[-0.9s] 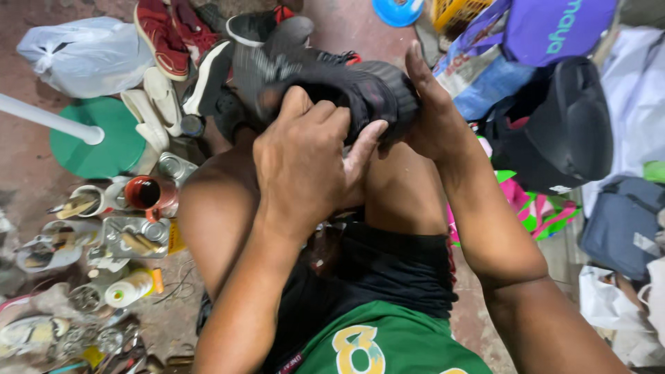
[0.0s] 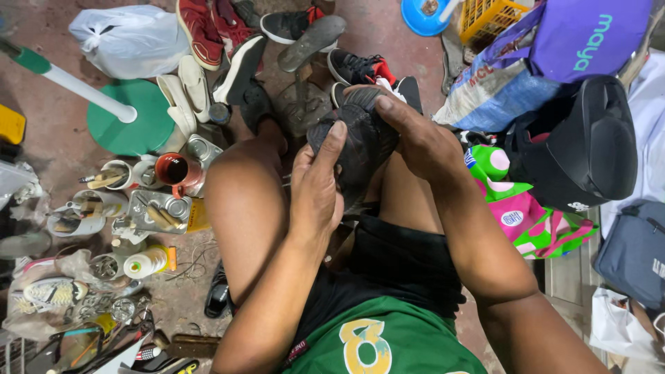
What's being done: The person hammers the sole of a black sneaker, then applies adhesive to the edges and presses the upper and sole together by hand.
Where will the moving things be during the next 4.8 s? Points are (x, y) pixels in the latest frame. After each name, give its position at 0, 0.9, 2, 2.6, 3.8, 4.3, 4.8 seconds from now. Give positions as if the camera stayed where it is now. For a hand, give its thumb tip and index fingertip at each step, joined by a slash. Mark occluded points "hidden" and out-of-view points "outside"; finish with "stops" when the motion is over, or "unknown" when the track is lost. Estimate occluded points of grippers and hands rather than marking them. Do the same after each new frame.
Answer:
black knit sneaker: (359, 145) (384, 150) (366, 166) (351, 147) (351, 164) (350, 161) (341, 120)
left hand: (336, 130)/(351, 121) (374, 149)/(392, 131) (348, 141)/(367, 137) (377, 151)/(366, 138) (339, 151)/(350, 146) (341, 154)/(349, 153) (371, 208)/(363, 193)
right hand: (385, 99)/(349, 97) (413, 126)/(374, 105) (407, 118)/(375, 126) (395, 144)/(369, 108) (374, 141)/(355, 119) (361, 151)/(354, 127) (425, 157)/(370, 137)

